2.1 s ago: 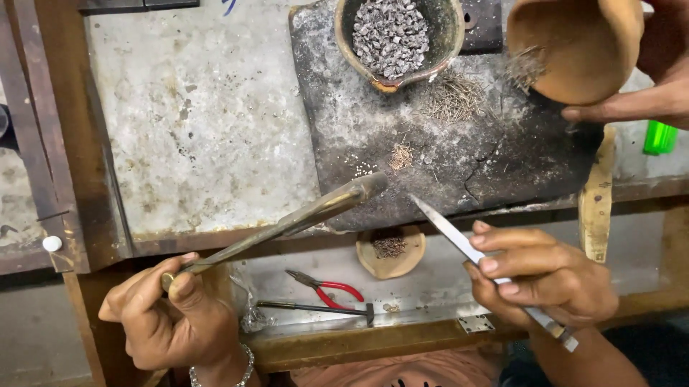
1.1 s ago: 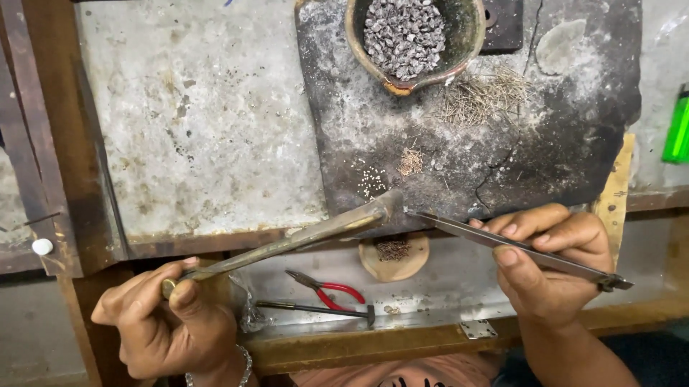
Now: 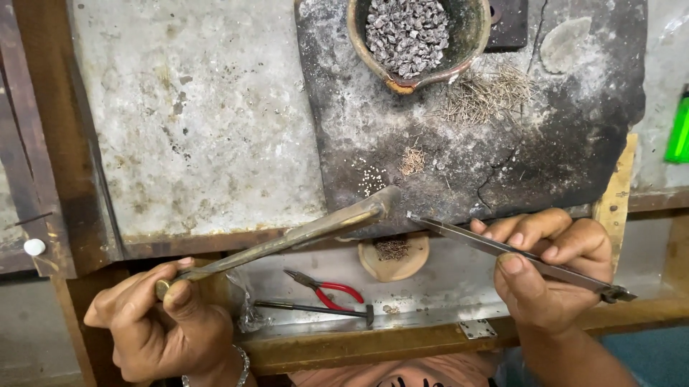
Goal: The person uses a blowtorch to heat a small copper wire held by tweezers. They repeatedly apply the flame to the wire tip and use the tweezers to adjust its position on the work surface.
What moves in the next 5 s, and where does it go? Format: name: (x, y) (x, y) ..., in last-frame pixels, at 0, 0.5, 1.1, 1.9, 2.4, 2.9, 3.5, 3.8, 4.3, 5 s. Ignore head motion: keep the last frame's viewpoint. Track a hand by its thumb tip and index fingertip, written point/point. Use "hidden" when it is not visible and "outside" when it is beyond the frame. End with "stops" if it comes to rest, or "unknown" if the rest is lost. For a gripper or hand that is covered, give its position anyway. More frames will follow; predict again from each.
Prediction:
brass blowtorch: (280, 243) (281, 242) (279, 241) (282, 242) (285, 241) (283, 240) (287, 240) (295, 243) stops
long steel tweezers: (522, 257) (522, 256) (522, 257) (539, 259) (534, 238) (542, 243) (542, 246) (530, 253) stops
left hand: (172, 281)/(166, 274) (172, 281)/(165, 275) (174, 279)/(166, 273) (176, 280)/(168, 275) (179, 280)/(172, 275) (178, 279)/(168, 276) (184, 278)/(175, 271) (190, 274)/(182, 270) stops
right hand: (511, 259)/(552, 256) (511, 258)/(551, 254) (512, 261)/(551, 259) (519, 263)/(566, 264) (515, 249)/(563, 256) (527, 250)/(575, 251) (524, 251)/(570, 250) (515, 254)/(563, 260) (514, 260)/(555, 263) (517, 261)/(559, 263)

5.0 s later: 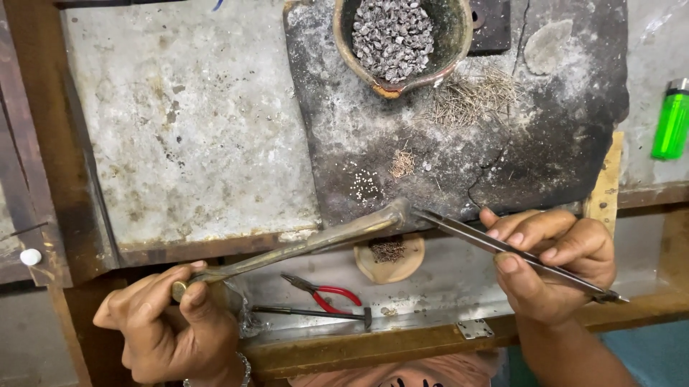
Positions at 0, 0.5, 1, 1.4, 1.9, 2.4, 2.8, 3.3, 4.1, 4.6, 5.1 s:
brass blowtorch: (293, 249) (289, 244) (288, 247) (295, 245) (293, 245) (304, 249) (307, 249) (304, 251) (303, 259) (303, 258) (298, 256)
long steel tweezers: (520, 256) (515, 240) (524, 253) (531, 251) (518, 255) (527, 257) (524, 255) stops
left hand: (185, 279)/(181, 278) (185, 280)/(179, 276) (186, 284)/(178, 280) (194, 279)/(188, 276) (185, 279)/(183, 276) (197, 278)/(192, 274) (202, 280)/(197, 272) (197, 281)/(191, 273) (198, 287)/(191, 278) (198, 284)/(192, 282) (190, 287)/(185, 283)
right hand: (508, 260)/(549, 261) (497, 247)/(549, 251) (511, 259)/(556, 266) (513, 252)/(557, 259) (506, 263)/(549, 272) stops

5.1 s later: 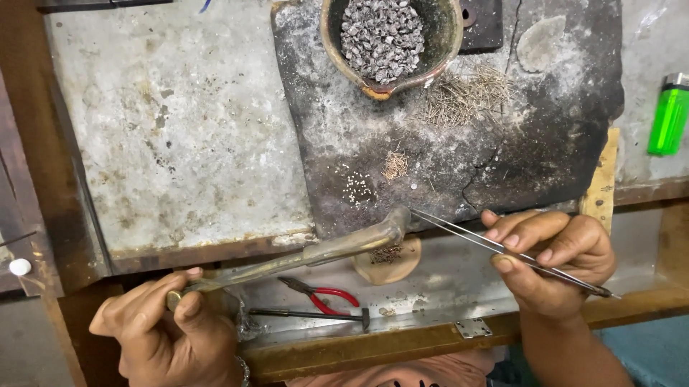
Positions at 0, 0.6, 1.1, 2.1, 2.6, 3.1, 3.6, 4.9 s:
brass blowtorch: (293, 259) (291, 249) (298, 244) (304, 245) (300, 246) (289, 248) (271, 251) (271, 244)
long steel tweezers: (516, 254) (520, 241) (520, 240) (523, 246) (521, 246) (516, 252) (529, 258) (495, 267)
left hand: (184, 294)/(179, 288) (176, 283)/(179, 282) (197, 283)/(190, 277) (200, 281)/(192, 272) (191, 282)/(191, 275) (172, 282)/(178, 280) (166, 298)/(166, 285) (162, 301)/(158, 292)
right hand: (501, 263)/(542, 261) (509, 246)/(549, 240) (506, 247)/(548, 244) (504, 247)/(548, 246) (505, 250)/(548, 248) (504, 259)/(539, 261) (517, 264)/(555, 262) (477, 270)/(509, 285)

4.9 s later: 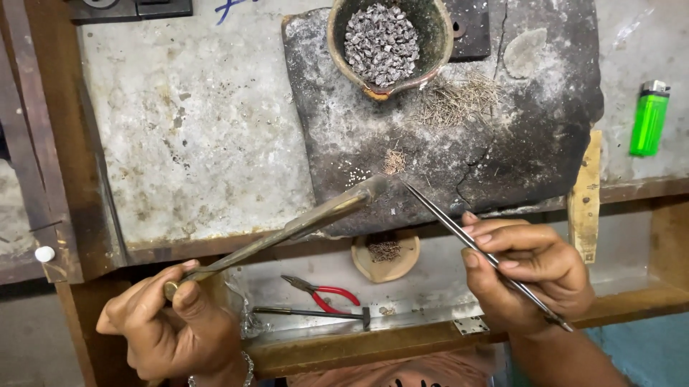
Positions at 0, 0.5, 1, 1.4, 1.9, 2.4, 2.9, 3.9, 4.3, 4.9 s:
brass blowtorch: (279, 235) (281, 233) (281, 234) (283, 235) (299, 232) (300, 240) (304, 241) stops
long steel tweezers: (488, 257) (517, 259) (506, 262) (507, 258) (501, 279) (517, 242) (513, 243) (504, 250) stops
left hand: (180, 282)/(174, 277) (184, 276)/(177, 273) (183, 274)/(178, 274) (187, 274)/(182, 272) (212, 270)/(200, 267) (201, 270)/(198, 267) (207, 270)/(202, 266) (213, 272)/(206, 265) (208, 271)/(201, 266) (206, 267)/(203, 263)
right hand: (472, 261)/(501, 273) (504, 264)/(545, 276) (488, 266)/(527, 283) (489, 262)/(525, 275) (483, 296)/(508, 292) (505, 251)/(542, 256) (504, 255)/(535, 260) (499, 260)/(529, 267) (497, 259)/(528, 264) (493, 259)/(524, 265)

